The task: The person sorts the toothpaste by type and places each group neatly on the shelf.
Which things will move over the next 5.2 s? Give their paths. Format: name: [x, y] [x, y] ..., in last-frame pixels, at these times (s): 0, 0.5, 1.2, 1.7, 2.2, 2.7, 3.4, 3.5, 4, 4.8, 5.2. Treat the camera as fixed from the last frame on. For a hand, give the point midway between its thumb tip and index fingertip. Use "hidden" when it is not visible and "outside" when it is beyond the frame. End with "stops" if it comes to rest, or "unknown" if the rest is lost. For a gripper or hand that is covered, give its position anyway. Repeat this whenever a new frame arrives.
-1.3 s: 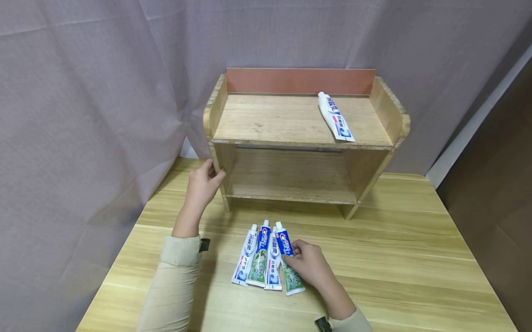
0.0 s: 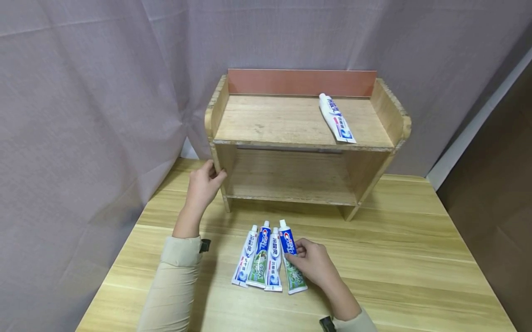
blue and green Crest toothpaste tube: [291, 259] [291, 259] [292, 258] [295, 254] [296, 248] [298, 245] [300, 240] [300, 239] [303, 238] [305, 233] [307, 232]
right hand: [298, 251] [298, 251] [299, 251] [301, 246] [303, 242] [305, 239] [307, 234] [308, 233] [310, 232] [313, 228] [315, 226]

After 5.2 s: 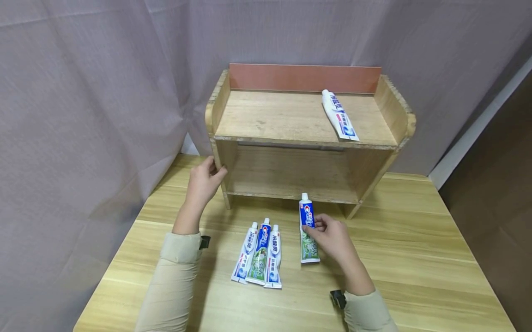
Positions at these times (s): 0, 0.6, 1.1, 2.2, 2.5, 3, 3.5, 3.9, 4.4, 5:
blue and green Crest toothpaste tube: [308, 230] [310, 227] [311, 226] [312, 221] [312, 220] [314, 218] [315, 215] [316, 212] [317, 209] [318, 206]
right hand: [316, 224] [317, 223] [319, 221] [321, 217] [320, 215] [323, 214] [324, 211] [324, 208] [326, 206] [326, 202]

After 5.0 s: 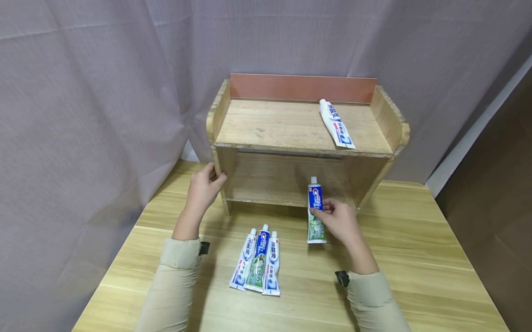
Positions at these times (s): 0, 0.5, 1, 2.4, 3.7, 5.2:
blue and green Crest toothpaste tube: [316, 212] [315, 208] [317, 205] [319, 196] [319, 189] [319, 179]
right hand: [324, 208] [324, 205] [326, 201] [328, 191] [328, 184] [328, 175]

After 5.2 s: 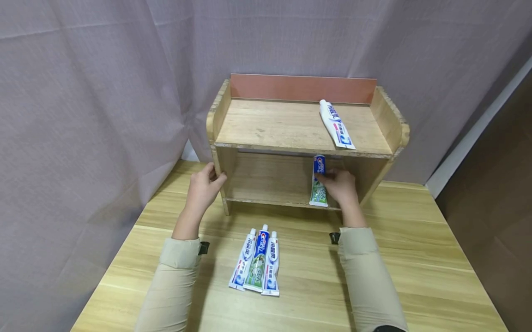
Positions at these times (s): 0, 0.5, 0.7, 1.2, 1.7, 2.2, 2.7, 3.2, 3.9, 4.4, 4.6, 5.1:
right hand: [328, 175] [327, 174] [328, 174] [329, 175] [331, 177] [332, 181] [334, 188] [337, 196] [326, 206] [303, 215] [295, 221] [285, 234]

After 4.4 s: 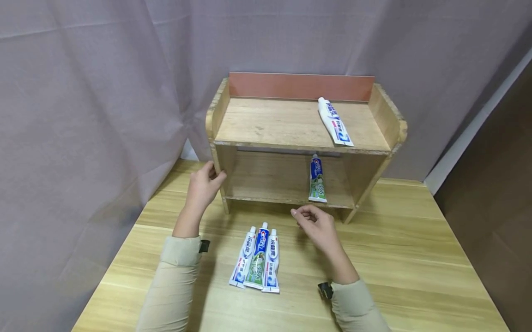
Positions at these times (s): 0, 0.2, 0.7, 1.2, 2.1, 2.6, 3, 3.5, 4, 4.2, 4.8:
right hand: [303, 213] [295, 218] [285, 232] [283, 237] [283, 254] stops

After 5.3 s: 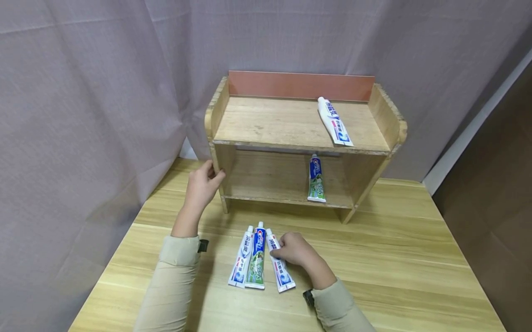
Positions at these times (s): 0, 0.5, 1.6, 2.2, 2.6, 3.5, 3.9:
white toothpaste tube with blue lettering: [278, 262] [278, 259] [280, 246] [281, 236] [282, 232] [279, 222] [280, 219]
right hand: [285, 254] [286, 252] [288, 238] [289, 228] [289, 225] [287, 216] [288, 212]

